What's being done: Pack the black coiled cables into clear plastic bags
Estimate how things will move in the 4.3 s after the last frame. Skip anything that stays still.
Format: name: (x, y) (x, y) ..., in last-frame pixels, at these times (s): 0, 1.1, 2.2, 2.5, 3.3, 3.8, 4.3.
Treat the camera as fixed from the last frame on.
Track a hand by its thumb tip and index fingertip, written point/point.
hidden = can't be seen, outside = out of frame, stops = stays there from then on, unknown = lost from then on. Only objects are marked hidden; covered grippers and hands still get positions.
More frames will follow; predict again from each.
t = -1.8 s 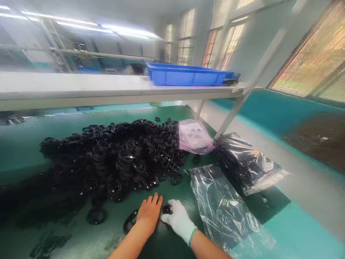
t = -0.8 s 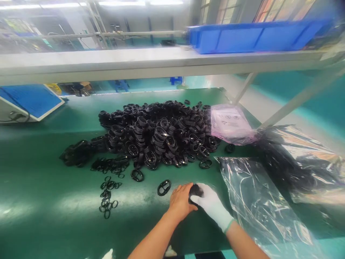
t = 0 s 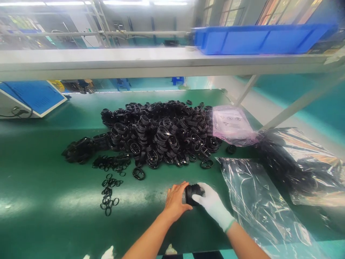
stack of black coiled cables: (194, 194) (191, 194) (185, 195) (187, 195) (186, 194) (183, 192) (184, 188)
black coiled cable: (139, 173) (139, 173) (175, 197) hidden hidden hidden hidden
left hand: (191, 210)/(189, 184) (187, 184)/(183, 193) (176, 194)/(175, 196) (180, 194)/(177, 196) (177, 208)/(180, 184) (176, 205)/(180, 184) (174, 198)/(179, 182)
right hand: (195, 196)/(197, 185) (192, 197)/(197, 184) (187, 198)/(198, 184) (187, 198)/(199, 183) (191, 191)/(199, 183) (179, 196)/(200, 185) (180, 194)/(198, 180)

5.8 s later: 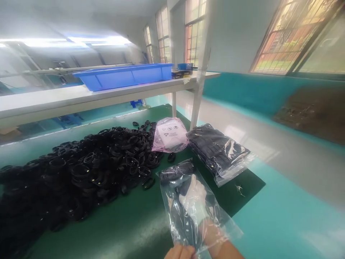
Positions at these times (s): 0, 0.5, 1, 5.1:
stack of black coiled cables: hidden hidden (185, 180) (194, 183)

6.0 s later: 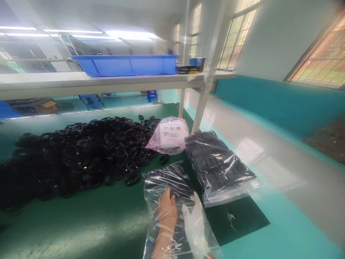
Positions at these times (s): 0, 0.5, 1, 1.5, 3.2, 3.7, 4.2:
stack of black coiled cables: (181, 191) (178, 191) (176, 191) (176, 189) (172, 186) stops

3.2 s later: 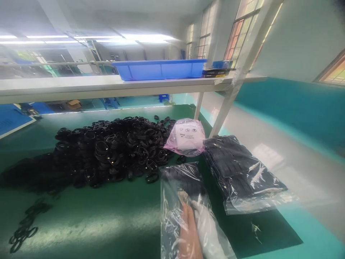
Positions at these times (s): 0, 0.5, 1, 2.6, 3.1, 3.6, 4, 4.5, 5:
clear plastic bag: hidden hidden (191, 210) (190, 213) (191, 216) (191, 219) (188, 216) stops

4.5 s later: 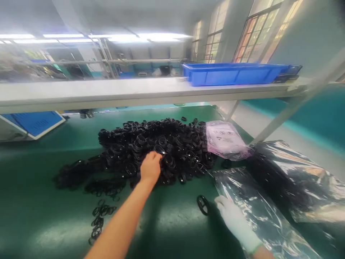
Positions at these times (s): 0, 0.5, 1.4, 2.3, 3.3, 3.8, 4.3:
stack of black coiled cables: (203, 205) (202, 200) (190, 216) (191, 218) (190, 216) (188, 215) (187, 216)
left hand: (158, 162)/(162, 159) (170, 200)/(172, 196) (190, 217)/(187, 217) (145, 181)/(150, 181) (185, 212)/(183, 217) (149, 192)/(153, 191) (183, 215)/(180, 220)
right hand: (220, 204)/(215, 204) (203, 206)/(202, 196) (192, 218)/(191, 203) (191, 215)/(192, 210) (192, 215)/(192, 209) (188, 221)/(192, 209) (188, 221)/(192, 209)

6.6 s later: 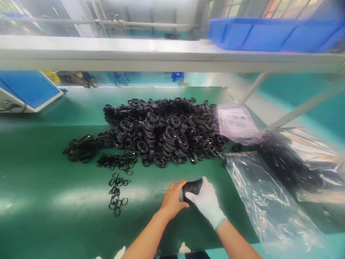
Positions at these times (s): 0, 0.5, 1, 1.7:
left hand: (187, 207)/(186, 182) (185, 205)/(185, 182) (185, 203)/(185, 181) (185, 194)/(186, 177)

